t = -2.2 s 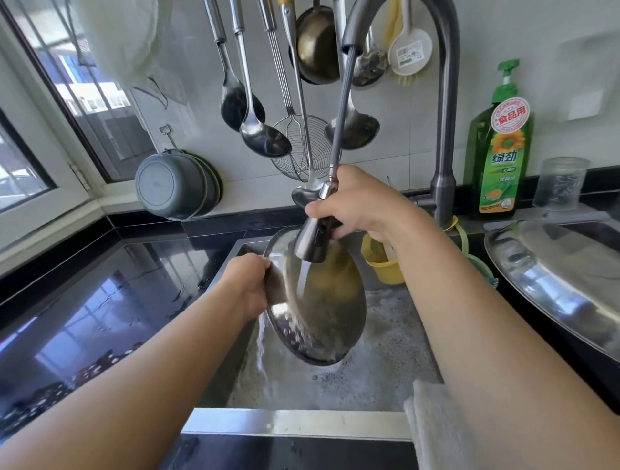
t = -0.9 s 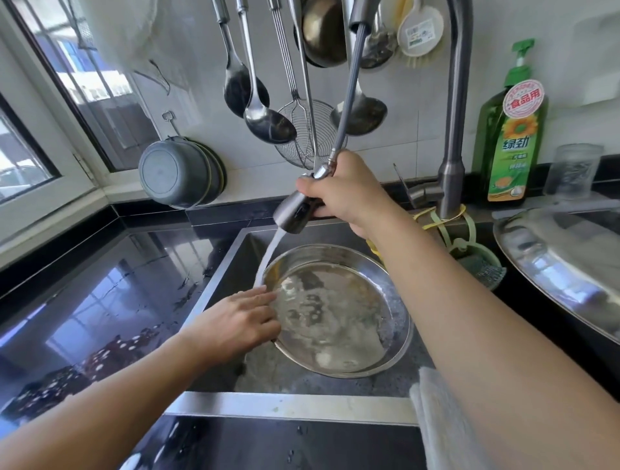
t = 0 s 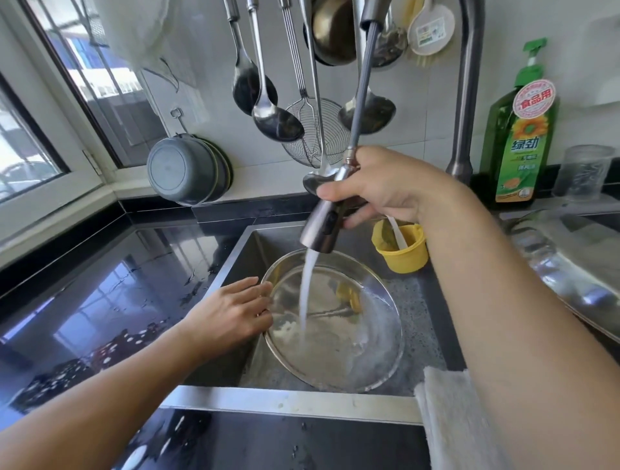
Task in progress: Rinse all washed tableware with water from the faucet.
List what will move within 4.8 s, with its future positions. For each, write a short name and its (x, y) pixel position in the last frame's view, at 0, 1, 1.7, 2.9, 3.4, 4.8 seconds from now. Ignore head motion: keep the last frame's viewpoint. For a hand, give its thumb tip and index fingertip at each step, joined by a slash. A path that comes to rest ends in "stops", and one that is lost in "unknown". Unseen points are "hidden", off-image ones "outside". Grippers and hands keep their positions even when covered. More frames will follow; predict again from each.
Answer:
round stainless steel plate: (332, 320) (333, 315) (336, 305) (316, 309) (317, 274) (399, 249)
pull-out faucet spray head: (325, 219) (325, 217) (336, 203) (341, 202) (353, 209) (344, 78)
left hand: (265, 310)/(268, 313) (276, 301)/(275, 305) (287, 287)/(286, 290) (283, 262)/(292, 263) (274, 241)/(286, 230) (315, 257)/(320, 242)
right hand: (320, 199)/(326, 185) (324, 196)/(327, 182) (326, 188)/(347, 172) (335, 175)/(342, 166) (344, 184)/(345, 172) outside

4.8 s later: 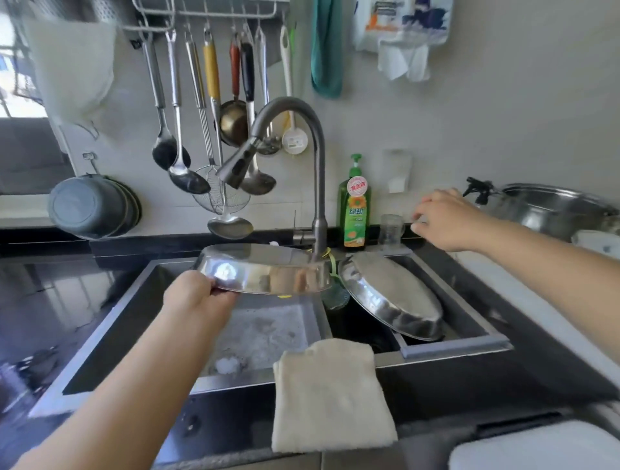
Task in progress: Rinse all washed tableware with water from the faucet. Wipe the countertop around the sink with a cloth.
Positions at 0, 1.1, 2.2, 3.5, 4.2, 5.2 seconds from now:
round stainless steel plate: (263, 268) (386, 292) (388, 286) stops
off-white cleaning cloth: (329, 395) (329, 395) (351, 379) (52, 425) outside (59, 410)
left hand: (213, 279)/(218, 269) (325, 274)/(334, 274) (221, 384)/(233, 379) outside outside (83, 382)/(83, 364)
right hand: (413, 221)/(413, 218) (433, 293)/(428, 287) (328, 411)/(316, 367) outside outside (179, 334)/(161, 340)

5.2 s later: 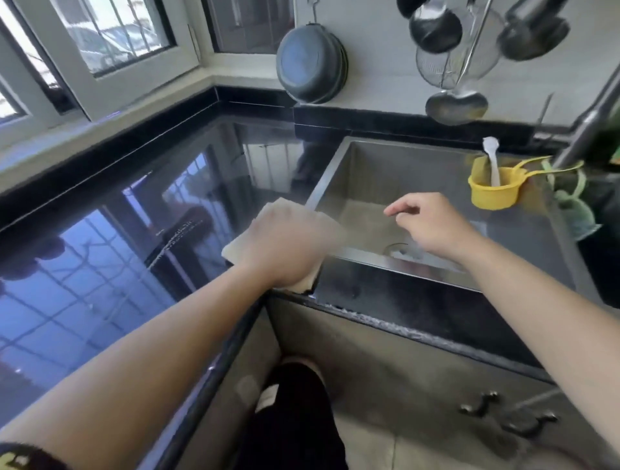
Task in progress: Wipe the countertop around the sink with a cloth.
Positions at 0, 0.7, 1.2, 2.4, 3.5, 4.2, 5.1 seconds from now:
off-white cleaning cloth: (276, 245) (347, 233) (130, 207) (215, 233) (173, 217) (220, 276) (427, 303)
left hand: (321, 232)/(313, 217) (325, 194)/(365, 206) outside/(1, 175) (201, 226)/(167, 209) (149, 212)/(126, 211) (247, 268)/(202, 250) (409, 298)/(382, 248)
right hand: (404, 216)/(385, 216) (384, 220)/(377, 193) (198, 155)/(204, 166) (215, 231)/(226, 208) (166, 226)/(172, 201) (262, 277)/(265, 240) (469, 313)/(451, 270)

